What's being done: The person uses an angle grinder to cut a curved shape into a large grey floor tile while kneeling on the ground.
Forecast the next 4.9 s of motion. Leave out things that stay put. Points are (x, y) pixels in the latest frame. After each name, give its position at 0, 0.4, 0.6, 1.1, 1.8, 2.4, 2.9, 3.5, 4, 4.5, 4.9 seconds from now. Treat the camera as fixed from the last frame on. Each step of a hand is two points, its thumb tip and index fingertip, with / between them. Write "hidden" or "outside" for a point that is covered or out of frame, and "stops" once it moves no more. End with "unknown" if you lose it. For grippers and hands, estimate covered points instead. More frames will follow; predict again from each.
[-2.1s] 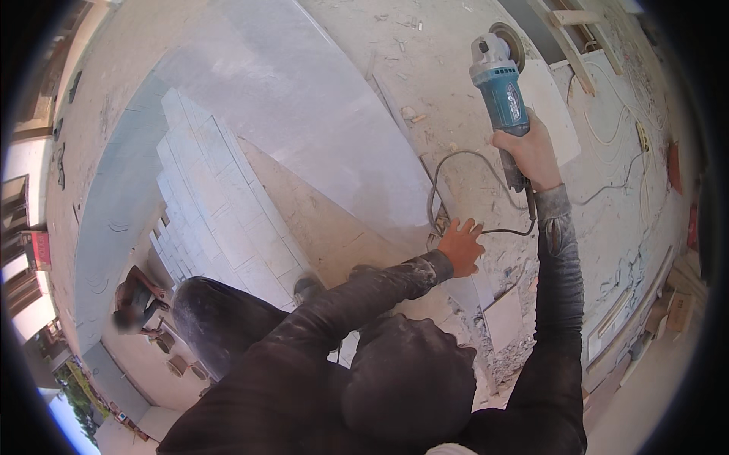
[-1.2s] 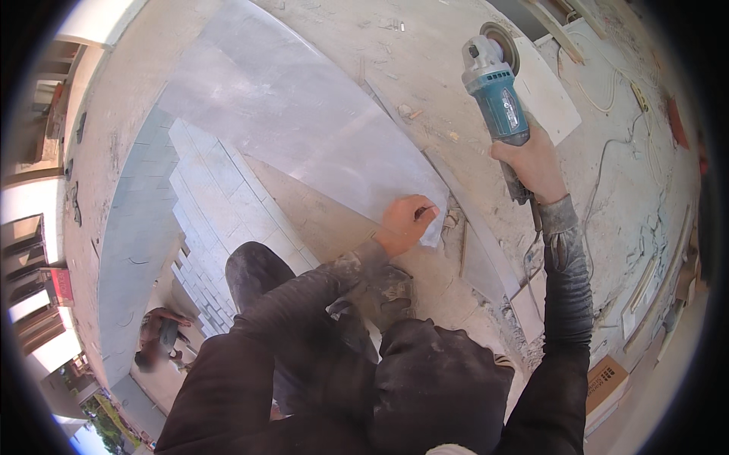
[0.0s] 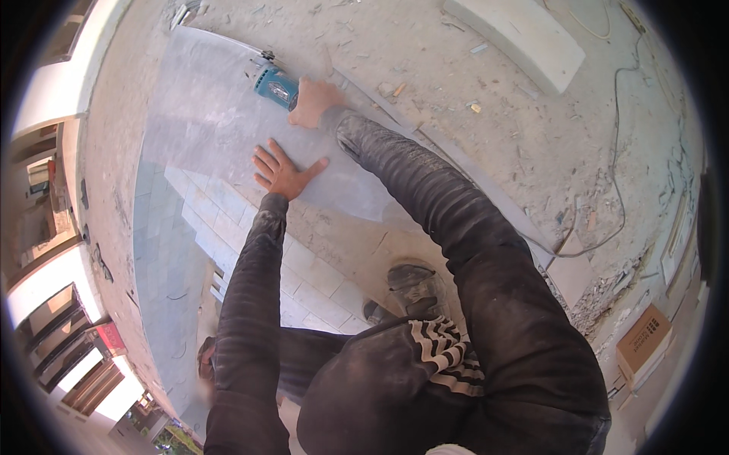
teal angle grinder: (276, 85) (276, 87) (276, 87) (276, 86) (276, 86) (278, 88) (279, 88) (283, 90) (287, 93) (291, 95) (293, 97)
right hand: (295, 117)/(308, 91) (294, 116)/(307, 90) (294, 116)/(308, 90) (297, 115)/(309, 90) (294, 115)/(308, 90) (300, 115)/(311, 90) (301, 118)/(314, 91) (305, 120)/(318, 93) (309, 123)/(321, 96) (313, 126)/(325, 99) (316, 128)/(328, 101)

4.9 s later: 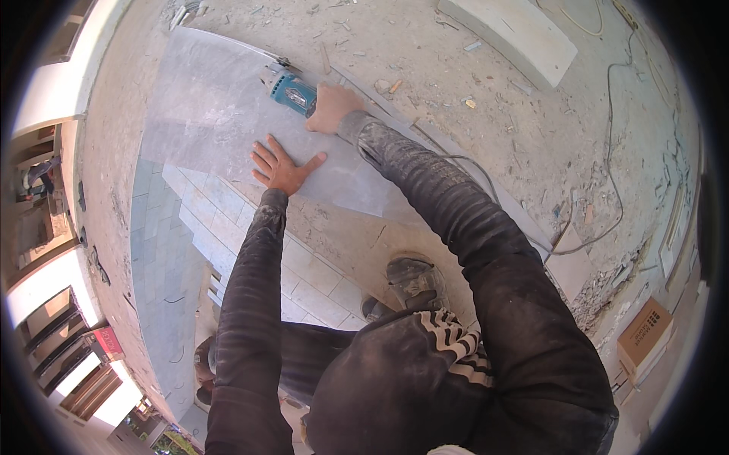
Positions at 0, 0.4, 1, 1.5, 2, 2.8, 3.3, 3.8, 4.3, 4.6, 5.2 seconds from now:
teal angle grinder: (293, 93) (296, 94) (300, 98) (305, 100) (308, 103) (315, 106) (320, 110) (326, 113) (332, 117) (335, 120) (343, 125)
right hand: (315, 123)/(326, 98) (319, 124)/(328, 101) (323, 128)/(334, 103) (328, 130)/(338, 106) (332, 133)/(342, 110) (341, 139)/(349, 116) (345, 144)/(354, 121) (352, 147)/(360, 123) (357, 151)/(365, 126) (362, 155)/(371, 129) (368, 161)/(379, 130)

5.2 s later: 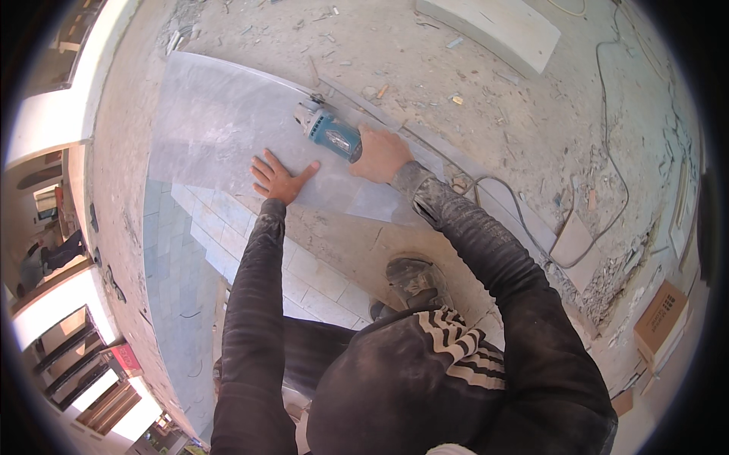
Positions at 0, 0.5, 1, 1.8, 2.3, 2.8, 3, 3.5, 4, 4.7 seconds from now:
teal angle grinder: (333, 134) (338, 137) (344, 141) (356, 148) (361, 152) (370, 157) (372, 159) (381, 164) (389, 168) (397, 174)
right hand: (359, 166)/(368, 136) (365, 170)/(373, 138) (371, 174)/(379, 142) (384, 182)/(391, 150) (390, 186)/(397, 155) (397, 192)/(404, 161) (399, 194)/(406, 163) (407, 198)/(414, 170) (417, 205)/(421, 168) (424, 209)/(430, 178)

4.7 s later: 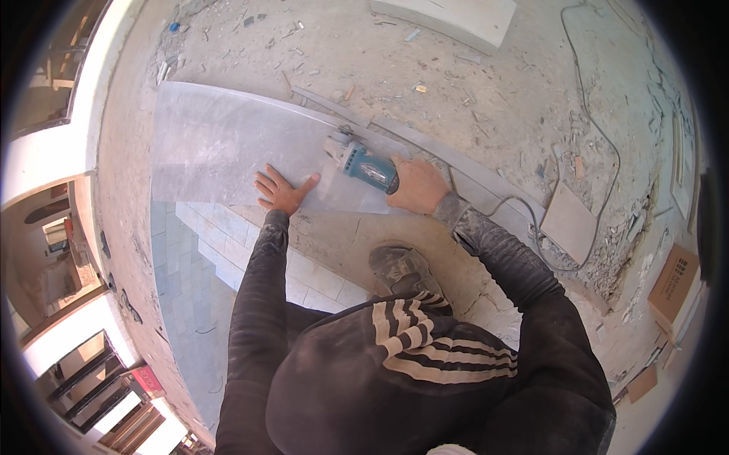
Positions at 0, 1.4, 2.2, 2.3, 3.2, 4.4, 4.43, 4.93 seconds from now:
teal angle grinder: (367, 166) (392, 178) (413, 189) (416, 190) (453, 207) (422, 195) stops
right hand: (397, 196)/(400, 166) (421, 208)/(424, 176) (436, 219)/(439, 185) (440, 221)/(440, 182) (471, 242)/(475, 202) (448, 225)/(446, 191) stops

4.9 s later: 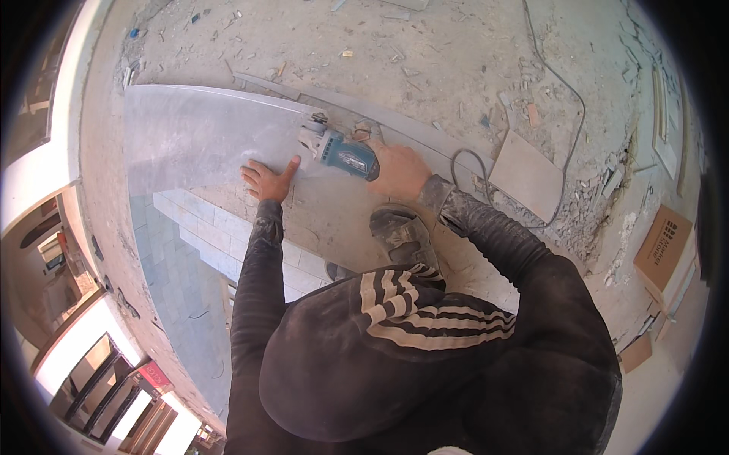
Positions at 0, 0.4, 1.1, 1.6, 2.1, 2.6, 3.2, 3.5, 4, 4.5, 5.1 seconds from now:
teal angle grinder: (346, 154) (345, 153) (347, 155) (344, 153) (344, 152) (341, 151) (337, 150) (335, 149) (329, 148) (324, 145) (318, 143)
right hand: (375, 182)/(373, 146) (375, 183)/(375, 148) (375, 182)/(374, 149) (372, 180)/(371, 145) (372, 179)/(369, 142) (370, 178)/(367, 142) (368, 176)/(362, 137) (365, 174)/(367, 146) (361, 172)/(362, 147) (357, 168)/(359, 142) (352, 167)/(353, 139)

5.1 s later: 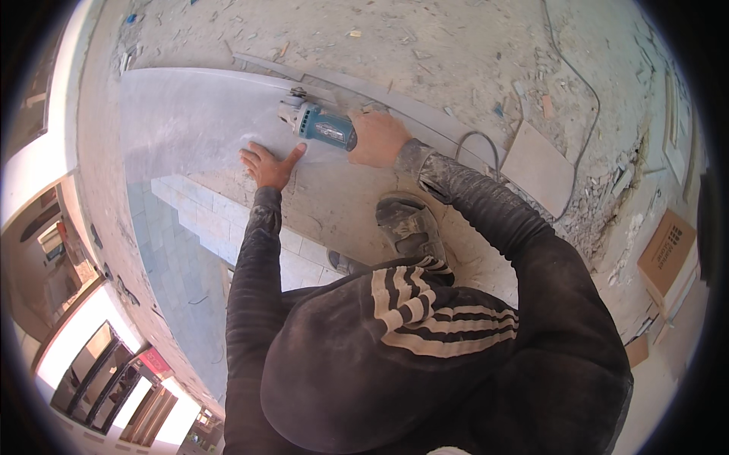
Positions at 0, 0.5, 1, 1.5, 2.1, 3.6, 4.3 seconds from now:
teal angle grinder: (322, 126) (318, 123) (317, 123) (312, 121) (304, 118) (279, 111) (291, 114)
right hand: (358, 153)/(359, 123) (353, 149)/(355, 119) (352, 148)/(354, 120) (346, 147)/(347, 114) (339, 143)/(341, 117) (310, 140)/(317, 111) (324, 140)/(329, 112)

